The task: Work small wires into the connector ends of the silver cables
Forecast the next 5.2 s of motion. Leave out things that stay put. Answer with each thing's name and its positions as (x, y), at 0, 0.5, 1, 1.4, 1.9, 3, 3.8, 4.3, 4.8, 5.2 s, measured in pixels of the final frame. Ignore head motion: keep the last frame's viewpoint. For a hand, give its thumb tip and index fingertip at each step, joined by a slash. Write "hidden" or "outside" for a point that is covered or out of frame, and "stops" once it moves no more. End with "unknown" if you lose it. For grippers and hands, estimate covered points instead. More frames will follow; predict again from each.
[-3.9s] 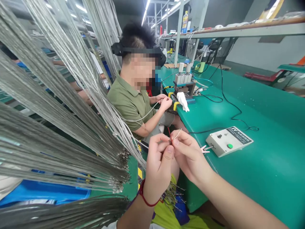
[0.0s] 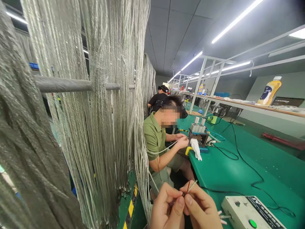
silver cable with red and white wires: (184, 195) (196, 196) (190, 190) (192, 196) (194, 185) (189, 191) (189, 190) outside outside (203, 224)
left hand: (182, 196)/(181, 202) (195, 197)/(190, 203) (190, 189)/(186, 200) (188, 192)/(186, 203) (192, 188)/(192, 192) (184, 190)/(179, 193) (186, 187)/(186, 194) outside (195, 226)/outside (203, 225)/outside
right hand: (187, 196)/(182, 193) (205, 182)/(205, 186) (193, 190)/(196, 198) (234, 170)/(233, 176) (195, 185)/(208, 202) (205, 186)/(215, 206) (191, 193)/(192, 203) outside unknown

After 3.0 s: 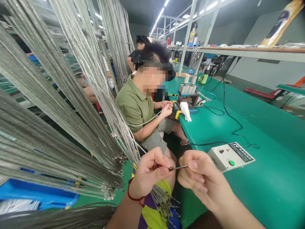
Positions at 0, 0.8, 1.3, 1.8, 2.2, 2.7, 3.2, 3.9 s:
silver cable with red and white wires: (172, 169) (173, 160) (186, 226) (177, 209) (188, 191) (192, 214) (168, 210) (171, 159)
left hand: (166, 168)/(162, 169) (170, 158)/(171, 165) (190, 228)/outside (178, 212)/(172, 224) (188, 192)/(179, 208) (189, 208)/(177, 220) (175, 218)/(156, 225) (173, 162)/(181, 166)
right hand: (192, 163)/(203, 180) (176, 163)/(177, 170) outside unknown

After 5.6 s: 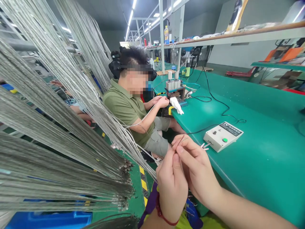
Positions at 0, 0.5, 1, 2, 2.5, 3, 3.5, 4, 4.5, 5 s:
silver cable with red and white wires: (176, 149) (185, 150) (178, 150) (182, 149) (176, 148) (174, 147) (162, 136) (160, 132) (151, 124) (151, 124)
silver cable with red and white wires: hidden hidden hidden hidden hidden hidden hidden (172, 176) (176, 155) (181, 144)
left hand: (176, 153)/(183, 144) (180, 160)/(189, 159) (176, 150)/(185, 150) (180, 152)/(189, 159) (174, 152)/(177, 151) (169, 150)/(172, 149) (175, 191)/(175, 187) (180, 189)/(181, 189) (176, 159)/(178, 158) (182, 148)/(183, 150)
right hand: (177, 147)/(176, 155) (194, 126)/(192, 130) (173, 149)/(170, 153) (176, 151)/(171, 152) (200, 126)/(193, 130) (174, 146)/(178, 150) (162, 127)/(162, 128) (167, 127)/(166, 128) (182, 145)/(177, 144) (181, 145)/(183, 147)

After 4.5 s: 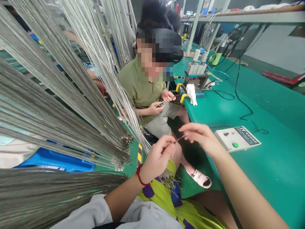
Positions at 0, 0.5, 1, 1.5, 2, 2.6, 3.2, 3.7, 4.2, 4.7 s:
silver cable with red and white wires: (175, 141) (185, 131) (191, 133) (192, 134) (189, 134) (191, 138) (186, 132) (188, 137) (191, 148) (190, 153)
left hand: (174, 144)/(176, 144) (185, 135)/(186, 138) (186, 133)/(193, 138) (191, 137)/(192, 140) (192, 136)/(192, 141) (189, 141)/(195, 137) (187, 137)/(188, 135) (187, 140)/(187, 138) (188, 148)/(193, 145) (186, 152)/(193, 151)
right hand: (185, 133)/(179, 130) (185, 132)/(187, 135) (193, 133)/(195, 137) (193, 135)/(195, 137) (192, 133)/(194, 136) (191, 130)/(189, 131) (189, 133)/(189, 135) (193, 138)/(193, 141) (194, 149)/(194, 154) (191, 155)/(191, 155)

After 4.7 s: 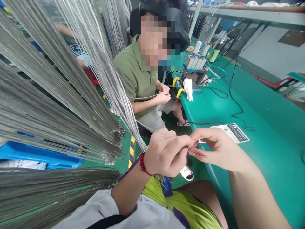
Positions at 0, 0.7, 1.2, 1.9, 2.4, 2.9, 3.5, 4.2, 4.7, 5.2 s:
silver cable with red and white wires: (188, 149) (182, 157) (180, 165) (164, 173) (167, 160) (175, 135) (183, 139) (186, 132) (194, 128) (199, 134)
left hand: (184, 148)/(192, 147) (177, 160)/(184, 166) (181, 184)/(176, 189) (169, 206)/(162, 207) (168, 162)/(171, 160) (181, 138)/(171, 134) (187, 137)/(180, 136) (193, 134)/(184, 137) (197, 132)/(198, 132) (203, 132)/(189, 148)
right hand: (188, 152)/(188, 152) (183, 171)/(181, 168) (180, 188)/(182, 188) (176, 218)/(166, 200) (162, 167)/(164, 157) (179, 137)/(179, 136) (230, 108)/(219, 115) (187, 128)/(182, 136) (198, 124)/(192, 135) unknown

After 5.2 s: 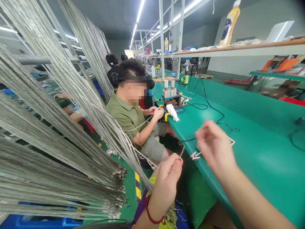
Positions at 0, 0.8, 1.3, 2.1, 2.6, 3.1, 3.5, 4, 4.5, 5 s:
silver cable with red and white wires: (180, 157) (171, 149) (169, 153) (173, 155) (171, 148) (175, 155) (176, 150) (169, 150) (171, 148) (184, 154)
left hand: (180, 156)/(177, 173) (171, 152)/(175, 165) (171, 153)/(177, 157) (173, 156)/(180, 160) (170, 153)/(175, 159) (172, 159)/(178, 164) (175, 156)/(182, 159) (171, 154)/(177, 160) (171, 154)/(177, 156) (181, 157)/(188, 162)

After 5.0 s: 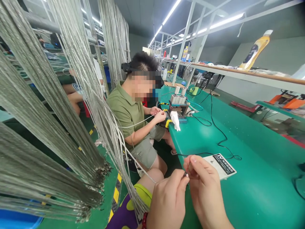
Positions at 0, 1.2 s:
silver cable with red and white wires: (185, 174) (180, 164)
left hand: (181, 177)/(187, 185) (177, 170)/(184, 176)
right hand: (193, 155)/(189, 162) (181, 165)/(176, 167)

